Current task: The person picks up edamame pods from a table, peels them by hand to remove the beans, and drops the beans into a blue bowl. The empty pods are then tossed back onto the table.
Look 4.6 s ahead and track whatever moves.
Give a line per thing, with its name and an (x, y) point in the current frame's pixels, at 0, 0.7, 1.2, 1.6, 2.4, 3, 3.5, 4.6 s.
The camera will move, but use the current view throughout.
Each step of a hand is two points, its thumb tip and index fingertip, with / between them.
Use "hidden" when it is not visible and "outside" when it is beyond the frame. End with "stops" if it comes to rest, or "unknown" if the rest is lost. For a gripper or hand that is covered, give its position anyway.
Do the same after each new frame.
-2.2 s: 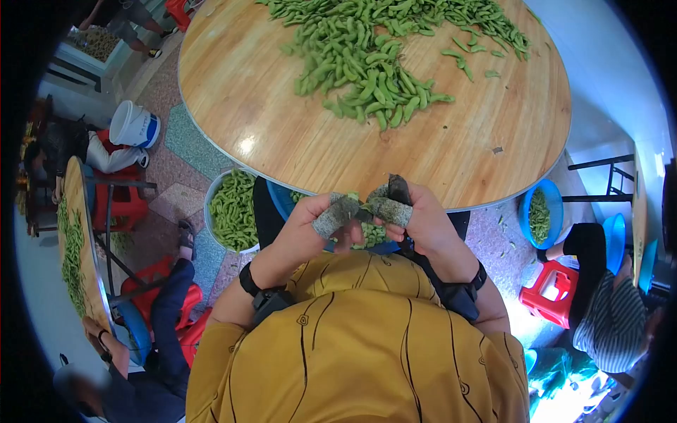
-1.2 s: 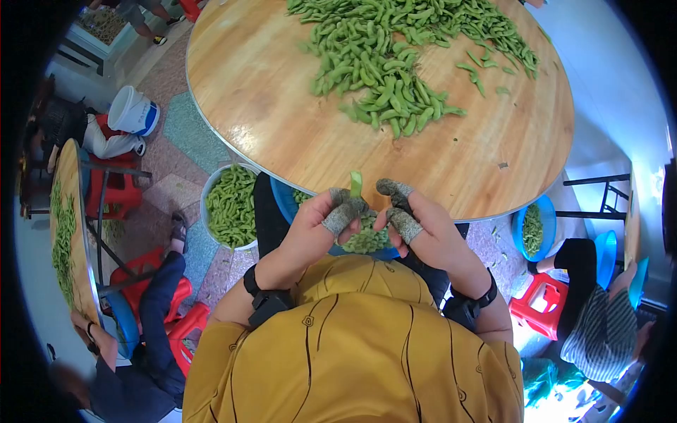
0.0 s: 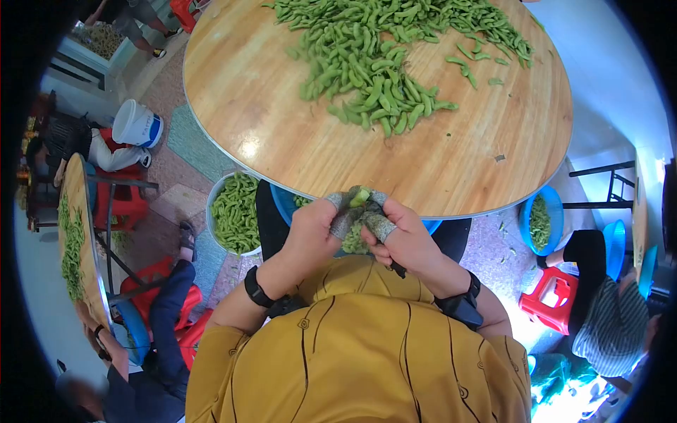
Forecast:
small black knife: (381, 231) (372, 229) (404, 155) (425, 103) (406, 193) (398, 198) (395, 203) hidden
green edamame pod: (360, 199) (361, 237) hidden hidden hidden hidden hidden hidden
green edamame pod: hidden hidden hidden hidden (380, 169) (381, 186) (382, 186) (262, 176)
left hand: (350, 213)/(350, 198) (343, 251)/(347, 250) (251, 222)/(243, 224) (322, 199)/(321, 189) (374, 191)/(384, 193) (369, 201)/(374, 196) (370, 200)/(370, 184) (258, 183)/(260, 165)
right hand: (370, 224)/(355, 207) (368, 247)/(378, 229) (369, 238)/(367, 226) (414, 115)/(430, 113) (401, 203)/(388, 180) (393, 209)/(380, 180) (392, 223)/(377, 196) (377, 241)/(376, 227)

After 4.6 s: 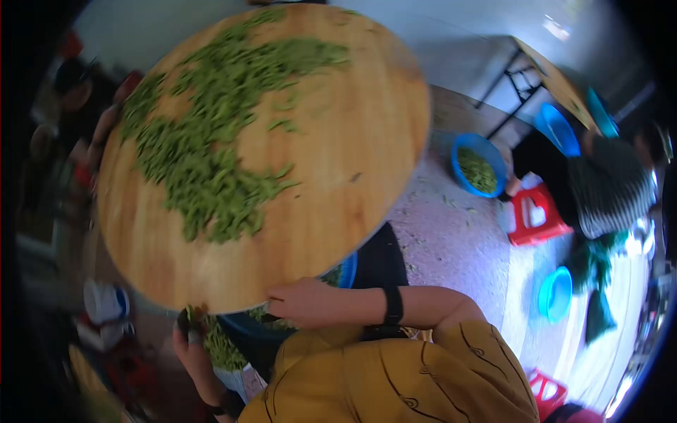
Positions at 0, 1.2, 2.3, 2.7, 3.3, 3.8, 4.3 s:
small black knife: hidden (274, 269) (272, 301) (270, 300) (287, 311) (289, 321) (291, 318)
green edamame pod: hidden (246, 269) (258, 304) (256, 298) (269, 325) (282, 333) (284, 335)
left hand: (193, 322)/(188, 309) (250, 278)/(253, 270) (253, 319)/(259, 311) (259, 308)/(251, 301) (272, 333)/(276, 336) (283, 336)/(290, 341) (287, 340)/(288, 339)
right hand: (289, 318)/(281, 310) (270, 281)/(263, 261) (279, 310)/(257, 298) (273, 311)/(251, 300) (281, 325)/(281, 313) (287, 337)/(285, 319) (289, 338)/(289, 323)

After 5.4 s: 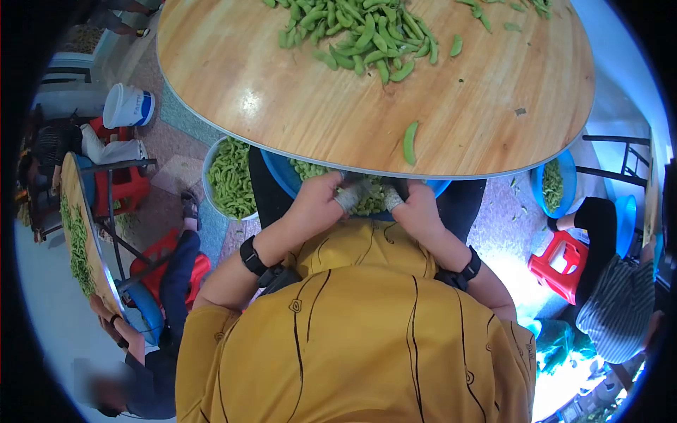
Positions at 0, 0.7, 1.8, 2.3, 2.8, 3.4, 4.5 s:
small black knife: (400, 188) (377, 200) (407, 156) (385, 209) (382, 216) (378, 225) (381, 197)
green edamame pod: (409, 143) (409, 143) (406, 131) (361, 199) (356, 197) (358, 211) (364, 212)
left hand: (352, 197)/(354, 190) (339, 197)/(334, 189) (222, 200)/(221, 192) (343, 207)/(349, 217) (351, 215)/(358, 207) (351, 227)/(351, 222) (351, 226)/(355, 220)
right hand: (389, 197)/(390, 180) (373, 210)/(378, 195) (409, 169)/(414, 147) (378, 219)/(374, 200) (378, 230)/(374, 218) (378, 234)/(364, 223) (376, 214)/(383, 201)

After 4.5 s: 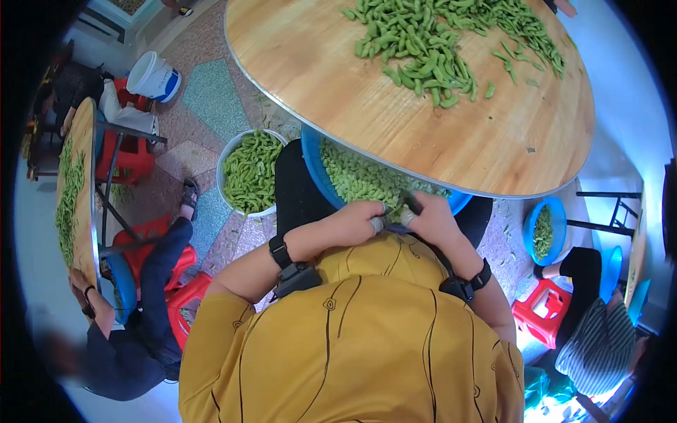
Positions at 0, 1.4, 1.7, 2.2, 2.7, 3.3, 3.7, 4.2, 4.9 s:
small black knife: (411, 203) (513, 165) (519, 112) (498, 117) (464, 175) (448, 178) (445, 212) (433, 208) (426, 197)
green edamame pod: (490, 91) (490, 91) (490, 91) (480, 110) (435, 162) (428, 165) (417, 177) (414, 178) (406, 195)
left hand: (381, 225)/(384, 221) (475, 174)/(486, 162) (408, 138)/(421, 123) (297, 107)/(288, 82) (426, 170)/(428, 171) (415, 174)/(419, 161) (405, 175)/(415, 179) (406, 187)/(407, 177) (402, 208)/(409, 198)
right hand: (406, 217)/(412, 207) (503, 163)/(507, 152) (512, 113)/(517, 109) (487, 119)/(498, 117) (447, 175)/(447, 144) (442, 188)/(430, 161) (434, 187)/(420, 173) (428, 205)/(414, 183) (415, 205)/(418, 194)

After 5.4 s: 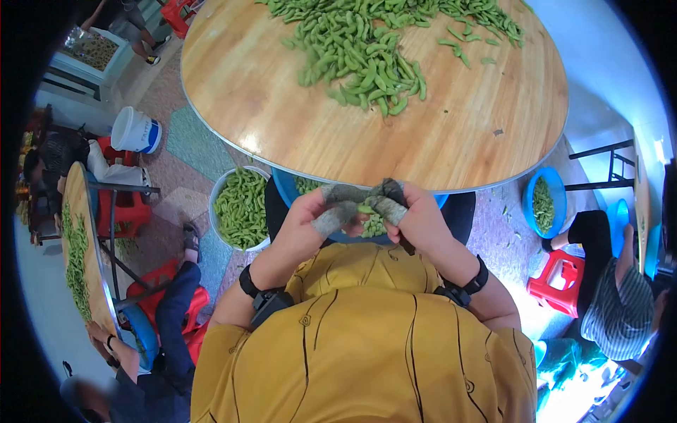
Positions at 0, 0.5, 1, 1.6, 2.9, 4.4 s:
green edamame pod: (365, 207) (344, 177) (369, 184) (370, 195) (369, 201) (366, 203)
left hand: (356, 217)/(361, 199) (348, 184)/(358, 179) (366, 201)/(371, 200) (367, 203)/(374, 213) (365, 213)/(366, 205) (363, 212)/(366, 221)
right hand: (377, 205)/(375, 202) (395, 205)/(383, 175) (393, 208)/(375, 182) (384, 204)/(364, 187) (380, 205)/(364, 199) (369, 209)/(369, 201)

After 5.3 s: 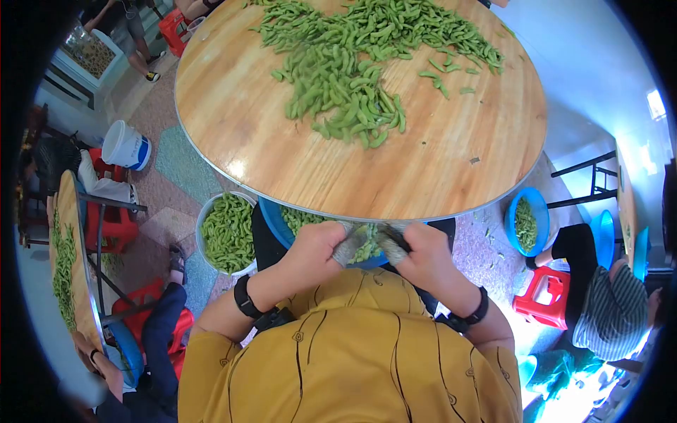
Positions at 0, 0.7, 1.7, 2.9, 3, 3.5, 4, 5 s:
small black knife: (397, 238) (376, 207) (382, 206) (373, 221) (365, 226) (356, 238) (373, 243) (371, 224)
green edamame pod: (367, 233) (268, 222) hidden hidden hidden hidden hidden hidden
green edamame pod: hidden hidden (361, 194) (355, 226) (351, 233) (338, 237) (348, 253) (338, 225)
left hand: (353, 249)/(351, 243) (273, 229)/(272, 224) (355, 208)/(361, 206) (352, 239)/(353, 246) (351, 244)/(352, 249) (329, 250)/(329, 246) (339, 273)/(341, 264) (329, 243)/(334, 241)
right hand: (385, 246)/(389, 235) (362, 219)/(361, 199) (382, 217)/(367, 191) (364, 234)/(364, 216) (362, 240)/(366, 223) (355, 247)/(359, 236) (354, 244)/(349, 241) (353, 234)/(357, 217)

